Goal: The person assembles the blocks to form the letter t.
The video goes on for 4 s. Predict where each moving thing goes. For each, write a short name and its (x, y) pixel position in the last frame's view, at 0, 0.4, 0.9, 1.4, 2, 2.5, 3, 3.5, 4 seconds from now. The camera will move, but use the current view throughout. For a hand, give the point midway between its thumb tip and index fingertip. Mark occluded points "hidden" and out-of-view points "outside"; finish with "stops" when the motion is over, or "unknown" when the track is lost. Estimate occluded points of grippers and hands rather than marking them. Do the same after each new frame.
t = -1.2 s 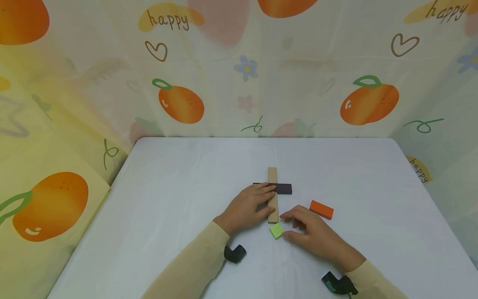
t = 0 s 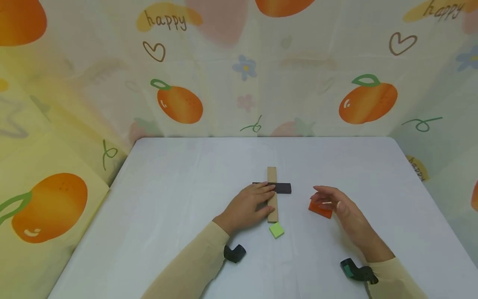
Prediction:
orange rectangular block: (320, 209) (320, 209) (320, 209) (320, 208) (321, 207) (318, 209) (311, 216) (305, 225) (300, 233)
right hand: (319, 193) (328, 190) (317, 198) (313, 207) (313, 207) (310, 209) (303, 216) (298, 226) (292, 233)

